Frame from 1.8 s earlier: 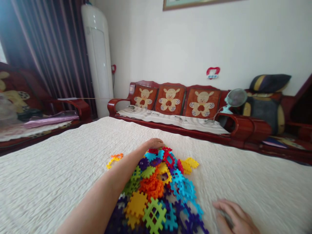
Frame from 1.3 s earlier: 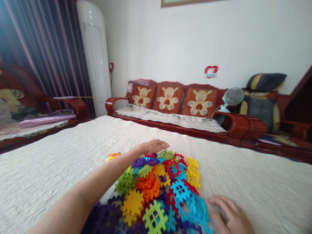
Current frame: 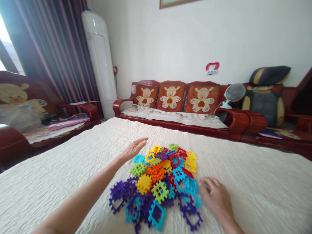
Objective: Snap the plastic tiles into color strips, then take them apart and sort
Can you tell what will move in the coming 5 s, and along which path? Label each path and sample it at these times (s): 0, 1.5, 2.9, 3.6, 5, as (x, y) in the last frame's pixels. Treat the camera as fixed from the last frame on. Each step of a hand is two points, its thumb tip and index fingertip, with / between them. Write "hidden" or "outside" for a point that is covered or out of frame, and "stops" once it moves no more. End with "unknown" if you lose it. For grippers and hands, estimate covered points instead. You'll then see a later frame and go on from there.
pile of colorful plastic tiles: (156, 179) (166, 168) (169, 167) stops
left hand: (146, 142)/(149, 140) (164, 198)/(160, 173) (164, 187)/(165, 171) stops
right hand: (203, 184)/(201, 182) (183, 196)/(186, 179) (185, 194)/(183, 182) (185, 194)/(183, 183) (184, 188)/(183, 182)

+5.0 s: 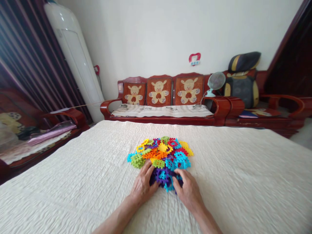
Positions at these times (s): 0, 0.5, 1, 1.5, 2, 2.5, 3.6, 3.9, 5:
pile of colorful plastic tiles: (161, 160) (160, 161) (160, 160) (160, 160) (160, 159) (161, 161) (162, 162) (162, 163) (165, 168)
left hand: (156, 180)/(155, 166) (156, 179)/(156, 166) (157, 179)/(156, 166) (157, 179)/(156, 166) (157, 179)/(157, 166) (156, 177)/(154, 165) (145, 143)/(148, 144) (147, 143)/(150, 144) (150, 148)/(150, 146)
right hand: (175, 177)/(174, 172) (175, 176)/(174, 171) (175, 177)/(174, 172) (175, 177)/(174, 172) (176, 178)/(174, 173) (176, 177)/(174, 172) (177, 175)/(175, 172) (179, 173)/(177, 174) (173, 144)/(176, 139)

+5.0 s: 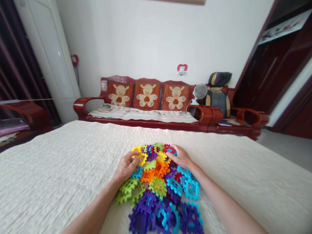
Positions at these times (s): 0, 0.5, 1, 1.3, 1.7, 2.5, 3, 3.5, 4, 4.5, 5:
red frame tile: (169, 148) (175, 148) (190, 151) (191, 152) (191, 152) (190, 150) (180, 146) (175, 152) stops
purple frame tile: (172, 174) (172, 174) (172, 174) (172, 174) (172, 174) (172, 174) (172, 174) (170, 177) (187, 156) (200, 162) (211, 167)
yellow frame tile: (163, 158) (163, 158) (163, 158) (163, 158) (163, 158) (163, 158) (163, 158) (163, 158) (163, 158) (163, 158) (172, 165)
right hand: (168, 152)/(170, 146) (178, 150)/(172, 146) (189, 151)/(187, 142) (169, 150)/(169, 145) (167, 153)/(165, 145) (187, 152)/(186, 146) (178, 153)/(175, 146) (177, 177)/(167, 173) (188, 158)/(184, 153) (200, 161)/(194, 152) (179, 168)/(174, 159)

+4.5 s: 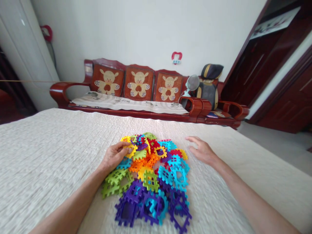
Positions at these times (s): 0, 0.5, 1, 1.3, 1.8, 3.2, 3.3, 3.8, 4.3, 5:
purple frame tile: (189, 150) (199, 155) stops
yellow frame tile: (161, 152) (162, 154) (172, 149) (170, 155) (163, 162) (163, 162) (163, 162) hidden hidden hidden
purple window tile: (162, 154) (168, 153) (172, 150) (179, 155) hidden (200, 154) (200, 154) (200, 154) (200, 154) hidden
purple square tile: hidden hidden hidden hidden (164, 154) (169, 155) (172, 157) (169, 171) (165, 176) (204, 158)
red square tile: hidden hidden hidden hidden hidden hidden hidden hidden (150, 169) (113, 153)
left hand: (132, 149)/(131, 146) (131, 149)/(130, 146) (132, 149)/(131, 146) (132, 149)/(130, 146) (132, 149)/(130, 146) (131, 149)/(130, 146) (129, 149)/(129, 146) (130, 161)/(132, 153) (155, 171)/(155, 171) (121, 153)/(113, 143)
right hand: (189, 149)/(184, 141) (169, 156)/(164, 148) (178, 147)/(176, 145) (180, 148)/(176, 146) (185, 148)/(182, 148) (176, 152)/(175, 158) (179, 154)/(177, 159) (179, 167)/(175, 171) (172, 169)/(166, 172) (207, 159)/(206, 154)

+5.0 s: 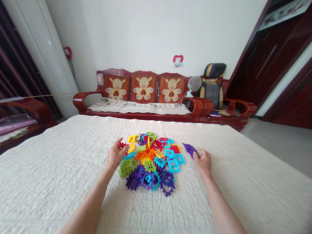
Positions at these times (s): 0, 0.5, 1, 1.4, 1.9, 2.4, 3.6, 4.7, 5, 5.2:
red square tile: (122, 146) (127, 150) (131, 154) (132, 154) (134, 155) stops
left hand: (128, 146)/(122, 140) (117, 146)/(116, 142) (130, 154)/(131, 150) (130, 156)/(132, 151) (133, 156)/(134, 151) (132, 156)/(134, 152) (132, 155)/(134, 152) (134, 156)/(136, 153) stops
right hand: (194, 152)/(194, 149) (192, 153)/(193, 149) (191, 153)/(192, 149) (191, 154)/(191, 149) (190, 154)/(190, 150) (190, 153)/(190, 150) (189, 154)/(189, 151) (188, 153)/(188, 149) (177, 166)/(174, 159) (172, 187)/(169, 172)

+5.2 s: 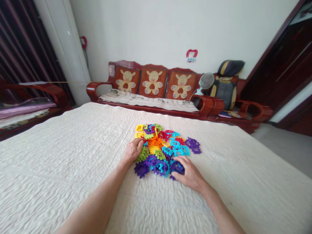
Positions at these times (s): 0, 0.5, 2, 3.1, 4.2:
purple heart-cutout tiles: (176, 169) (178, 167) (193, 146) stops
right hand: (175, 171)/(173, 159) (175, 168)/(175, 161) (179, 157)/(178, 150) (175, 152)/(172, 149) (177, 167)/(174, 161)

